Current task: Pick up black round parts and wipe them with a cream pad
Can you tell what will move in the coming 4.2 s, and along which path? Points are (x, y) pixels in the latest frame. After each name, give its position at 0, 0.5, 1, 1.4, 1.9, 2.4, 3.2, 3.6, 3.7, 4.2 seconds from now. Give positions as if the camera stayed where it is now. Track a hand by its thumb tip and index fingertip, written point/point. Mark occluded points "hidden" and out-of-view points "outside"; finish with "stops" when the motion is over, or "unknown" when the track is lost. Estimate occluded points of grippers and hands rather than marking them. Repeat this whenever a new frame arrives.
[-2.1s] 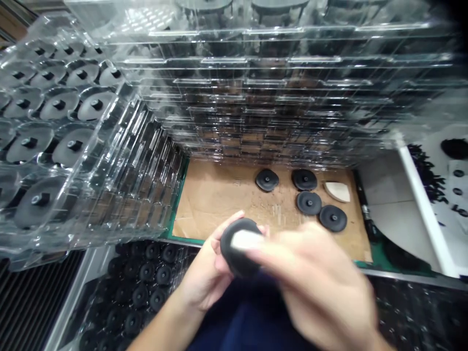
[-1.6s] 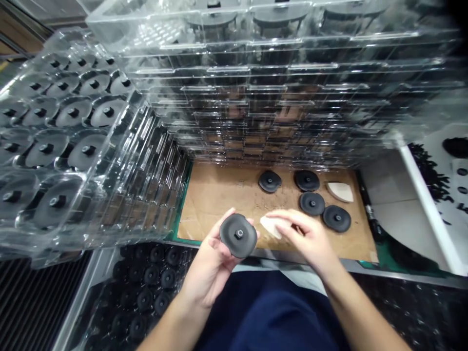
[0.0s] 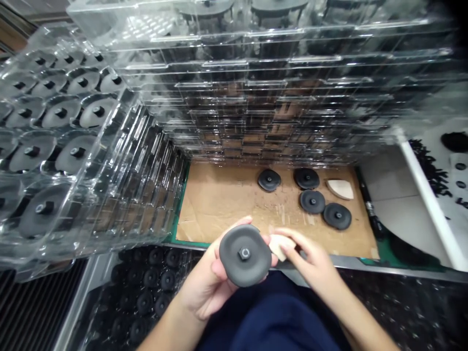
black round part: (245, 255) (246, 247) (246, 239) (234, 225) (240, 246) (247, 249) (234, 245) (228, 245) (232, 248) (241, 245)
cream wedge-shaped pad: (280, 246) (267, 233) (249, 216) (268, 236) (229, 217) (252, 214) (256, 249) (285, 268) (296, 248) (264, 254)
right hand: (284, 242)/(275, 233) (261, 253)/(241, 261) (264, 218)/(245, 222) (268, 233)/(260, 228) (247, 239)/(229, 228) (272, 211)/(250, 209) (257, 246)/(238, 239) (281, 261)/(269, 255) (294, 244)/(283, 234) (266, 245)/(249, 243)

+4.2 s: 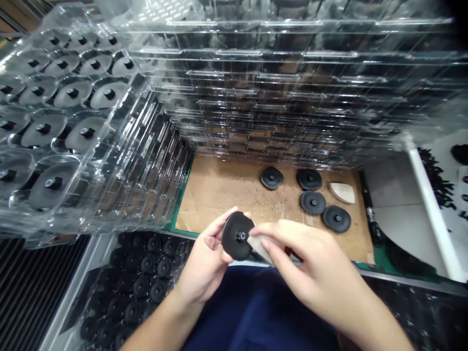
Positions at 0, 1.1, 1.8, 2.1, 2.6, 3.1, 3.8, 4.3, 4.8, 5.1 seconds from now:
black round part: (238, 236) hidden (228, 250) (233, 270) (198, 347) outside outside outside outside hidden
cream wedge-shaped pad: (260, 247) (228, 268) (275, 226) (234, 242) (246, 220) stops
right hand: (262, 238)/(246, 235) (247, 263)/(222, 252) (272, 226)/(265, 219) (232, 259)/(211, 265) (247, 218)/(245, 214) (256, 284)/(245, 269) outside unknown

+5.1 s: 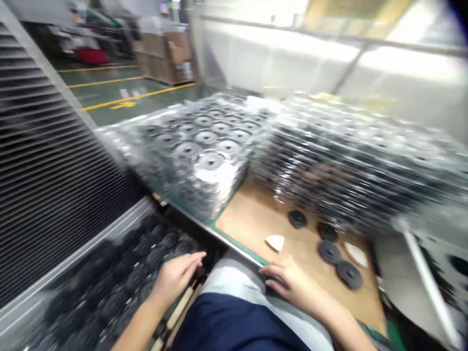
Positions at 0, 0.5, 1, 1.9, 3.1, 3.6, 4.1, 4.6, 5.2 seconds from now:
cream wedge-shaped pad: (276, 243) (276, 243) (276, 243) (273, 246) (299, 244) (295, 225) (292, 210) (281, 246) (291, 241)
black round part: hidden outside outside (262, 218) (300, 232) (309, 244) (293, 231) (281, 222) (283, 224)
left hand: (193, 262)/(200, 256) (266, 217)/(264, 218) unknown
right hand: (270, 277)/(261, 274) outside outside/(467, 240) (279, 244)/(272, 237) (313, 239)/(300, 231) (321, 222)/(301, 225) (309, 216)/(294, 211) (282, 246)/(280, 236) (294, 235)/(287, 235)

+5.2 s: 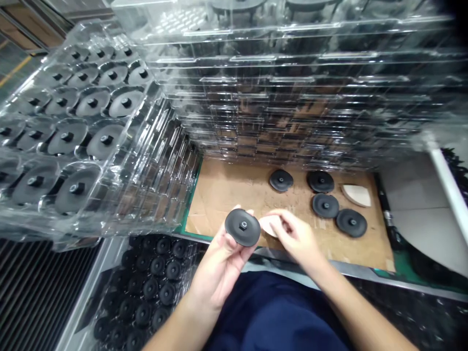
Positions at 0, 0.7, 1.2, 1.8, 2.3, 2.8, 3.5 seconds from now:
cream wedge-shaped pad: (270, 224) (261, 245) (274, 235) (266, 225) (250, 242) (211, 282) (231, 234)
black round part: (243, 227) (255, 236) (264, 255) (236, 258) (245, 255) (252, 253) (234, 249)
left hand: (237, 233)/(237, 206) (264, 254)/(258, 218) (265, 270)/(263, 220) (235, 269)/(242, 229) unknown
right hand: (268, 222)/(262, 221) (260, 246)/(243, 241) (298, 252)/(275, 247) (266, 219)/(258, 221) (245, 255)/(223, 259) (241, 257)/(218, 264) (255, 234)/(237, 223)

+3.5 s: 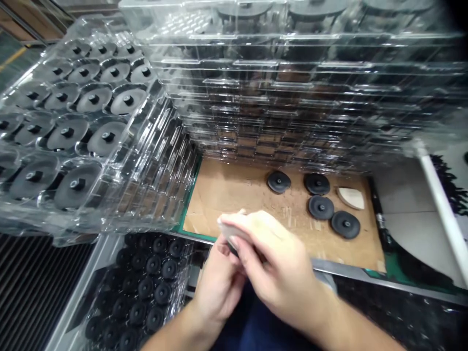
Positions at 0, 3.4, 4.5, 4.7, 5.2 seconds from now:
cream wedge-shaped pad: (231, 232) (260, 228) stops
black round part: (234, 248) (233, 276) (251, 279) (252, 270) (260, 260)
left hand: (241, 242)/(239, 213) (251, 306)/(206, 218) (272, 314)/(231, 211) (272, 305)/(231, 207) (277, 294)/(239, 201)
right hand: (255, 233)/(238, 222) (256, 285)/(245, 265) (265, 295)/(269, 279) (268, 283)/(268, 265) (280, 268)/(281, 253)

